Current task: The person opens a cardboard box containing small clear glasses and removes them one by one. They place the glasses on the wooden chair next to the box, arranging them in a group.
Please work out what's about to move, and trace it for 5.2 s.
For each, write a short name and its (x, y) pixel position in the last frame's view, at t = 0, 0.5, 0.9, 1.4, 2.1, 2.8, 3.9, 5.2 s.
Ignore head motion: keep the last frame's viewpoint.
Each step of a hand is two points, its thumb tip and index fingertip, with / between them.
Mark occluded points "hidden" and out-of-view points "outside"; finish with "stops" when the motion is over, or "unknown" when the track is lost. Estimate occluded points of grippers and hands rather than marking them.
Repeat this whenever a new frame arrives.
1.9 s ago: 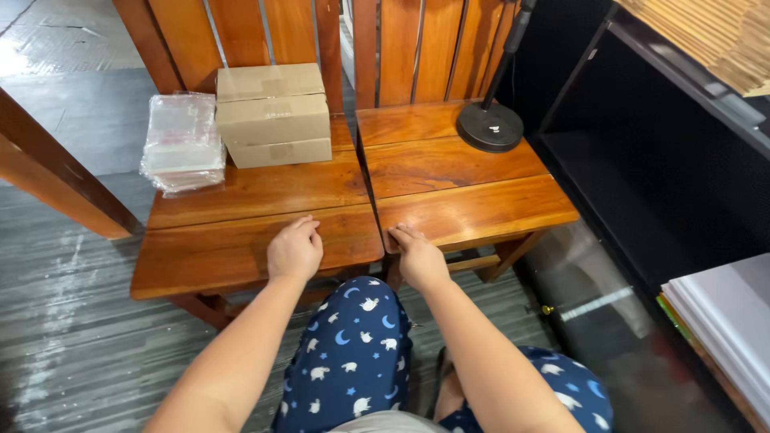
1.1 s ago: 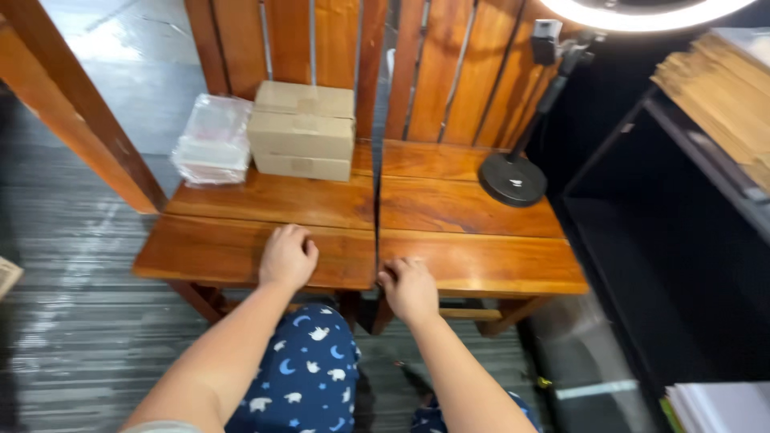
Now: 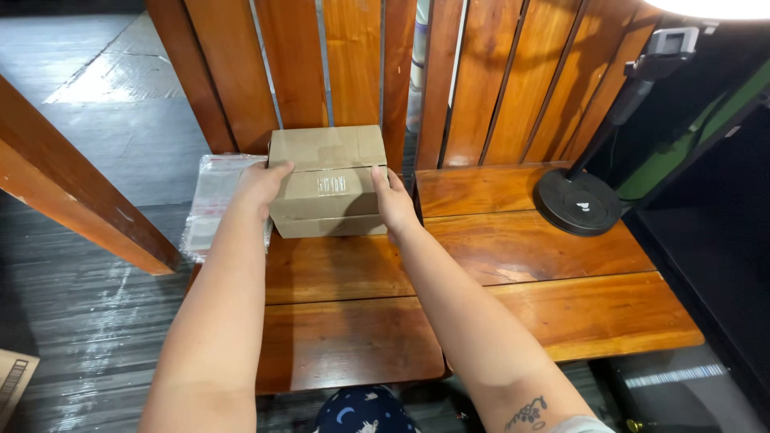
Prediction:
cardboard box with dividers: (327, 173) (369, 201) (432, 284) (441, 310) (440, 307) (434, 291) (434, 299) (442, 320)
left hand: (297, 162)/(278, 163) (346, 201)/(307, 196) (409, 297)/(371, 275) (429, 328)/(373, 304) (396, 279)/(394, 271) (374, 226)/(368, 211) (394, 366)/(376, 336) outside
right hand: (372, 164)/(387, 172) (418, 206)/(435, 195) (484, 297)/(501, 280) (493, 324)/(508, 306) (491, 337)/(512, 303) (485, 334)/(508, 298) (494, 348)/(507, 309) (540, 423)/(535, 423)

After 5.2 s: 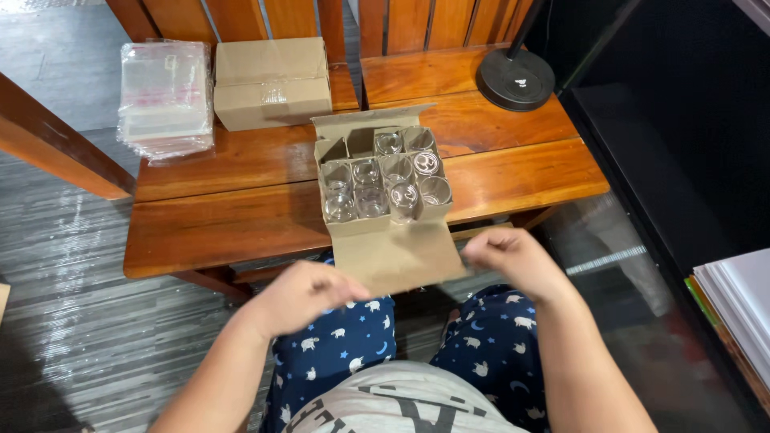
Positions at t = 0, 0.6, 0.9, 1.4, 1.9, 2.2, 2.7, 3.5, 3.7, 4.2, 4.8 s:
small clear glass: (417, 140) (417, 140) (417, 140) (418, 138) (420, 135) (419, 133) (420, 134) (530, 105) (560, 105) (575, 100) (565, 98)
left hand: (356, 287)/(364, 301) (389, 348)/(376, 340) (406, 226)/(404, 219) (404, 143)/(400, 130) (413, 145)/(406, 128) (413, 140)/(408, 124) (415, 141)/(409, 126) (523, 115)/(522, 93) (555, 113)/(551, 99) (562, 112)/(563, 101) (565, 121)/(557, 94)
right hand: (464, 251)/(460, 252) (434, 288)/(435, 283) (457, 204)/(461, 201) (433, 149)/(432, 129) (433, 148)/(430, 127) (429, 148)/(427, 127) (428, 155)/(427, 125) (525, 118)/(545, 88) (554, 118)/(582, 88) (569, 110)/(599, 87) (562, 107)/(588, 89)

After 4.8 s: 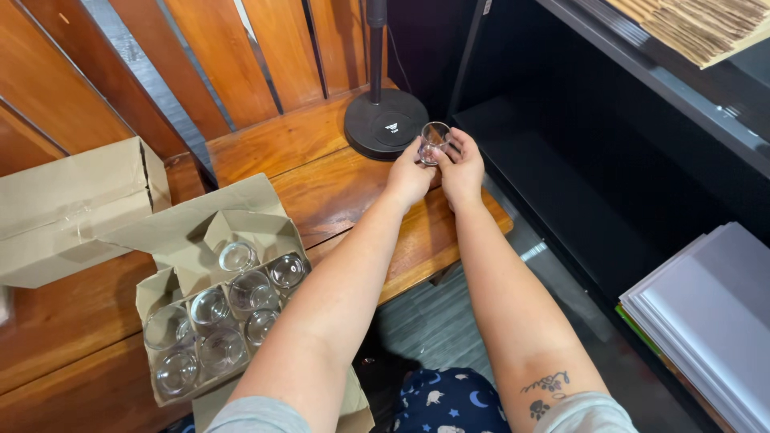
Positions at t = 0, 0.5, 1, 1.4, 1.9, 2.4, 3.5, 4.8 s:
small clear glass: (238, 256) (238, 256) (238, 256) (236, 254) (232, 251) (226, 255) (211, 245) (437, 202)
left hand: (441, 167)/(425, 137) (442, 175)/(428, 154) (361, 224)/(360, 203) (242, 275)/(242, 249) (195, 289)/(211, 267) (184, 295)/(209, 277) (183, 252)/(180, 236) (446, 214)/(425, 196)
right hand: (433, 152)/(453, 127) (443, 160)/(464, 140) (350, 204)/(354, 191) (239, 257)/(237, 237) (230, 266)/(241, 244) (220, 273)/(241, 250) (217, 251)/(234, 230) (436, 221)/(451, 197)

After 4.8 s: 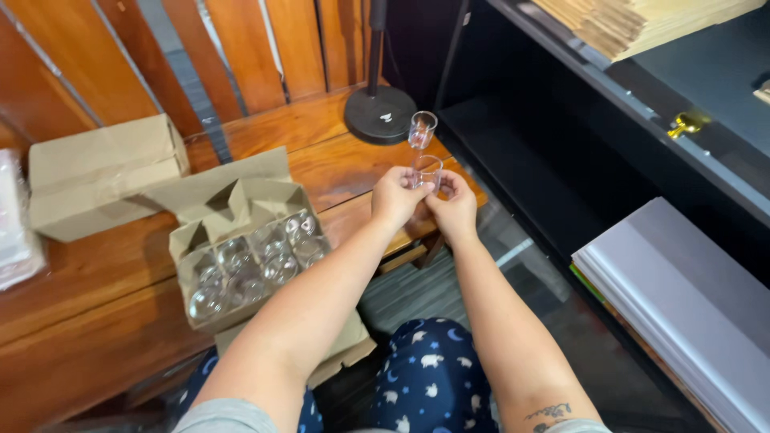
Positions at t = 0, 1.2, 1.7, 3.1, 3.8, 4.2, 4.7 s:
small clear glass: (426, 174) (432, 151) (432, 149) (429, 141) stops
small clear glass: (310, 253) (310, 253) (310, 253) (310, 253) (305, 246) (306, 243) (302, 239)
left hand: (433, 185)/(415, 171) (436, 163)/(422, 154) (440, 164)/(428, 160) (295, 240)/(296, 223) (299, 259)/(290, 243) (301, 256)/(287, 242) (299, 240)/(287, 219)
right hand: (425, 189)/(437, 170) (426, 163)/(444, 151) (427, 161)/(441, 152) (321, 237)/(318, 217) (324, 255)/(312, 227) (323, 254)/(312, 226) (313, 239)/(307, 210)

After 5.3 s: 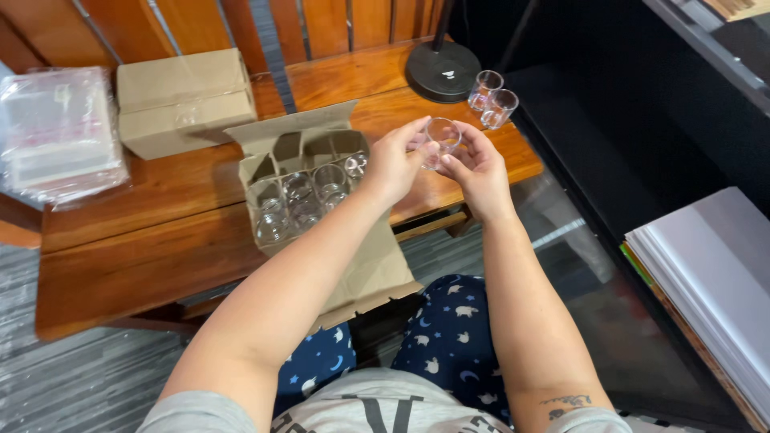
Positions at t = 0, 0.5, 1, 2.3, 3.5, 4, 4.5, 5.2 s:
small clear glass: (439, 142) (505, 143) (509, 136) (511, 128) stops
small clear glass: (356, 165) (356, 165) (356, 165) (356, 165) (353, 164) (354, 162) (364, 136) (416, 128)
left hand: (436, 145)/(429, 118) (502, 154)/(499, 132) (517, 148)/(503, 129) (502, 159)/(493, 137) (341, 178)/(345, 157) (336, 166)/(343, 154) (349, 148)/(344, 139) (433, 143)/(412, 118)
right hand: (442, 157)/(454, 124) (499, 158)/(520, 133) (510, 146)/(530, 125) (519, 139)/(528, 132) (352, 186)/(357, 152) (353, 181)/(355, 151) (360, 154)/(371, 120) (414, 157)/(438, 129)

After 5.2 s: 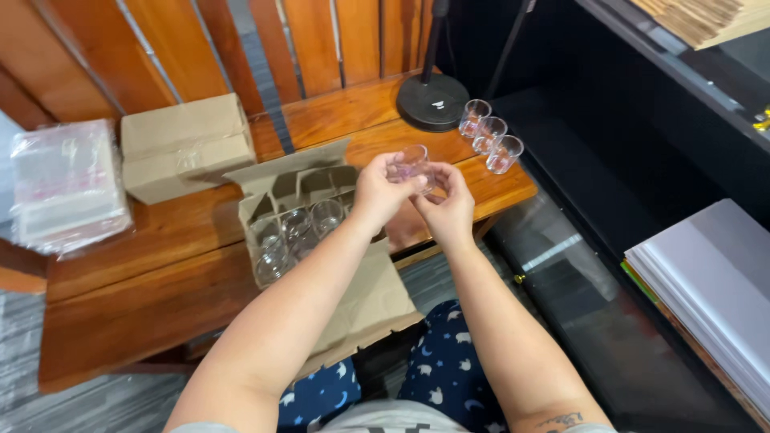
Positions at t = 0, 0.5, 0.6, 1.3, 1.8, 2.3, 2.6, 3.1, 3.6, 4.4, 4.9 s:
small clear glass: (408, 165) (438, 157) (441, 153) (451, 138) (454, 132) (454, 130) (454, 131) (447, 129) stops
left hand: (426, 179)/(403, 154) (454, 172)/(435, 148) (457, 167)/(437, 147) (469, 155)/(447, 138) (470, 159)/(450, 146) (465, 155)/(450, 143) (465, 158)/(450, 146) (443, 169)/(444, 159) (335, 211)/(338, 190) (320, 252)/(325, 230) (310, 243)/(320, 227)
right hand: (407, 193)/(430, 165) (446, 170)/(454, 161) (445, 167)/(453, 158) (457, 152)/(463, 142) (462, 150)/(459, 145) (462, 151)/(459, 139) (454, 151)/(457, 144) (419, 162)/(427, 150) (331, 218)/(334, 190) (331, 258)/(330, 226) (328, 253)/(328, 216)

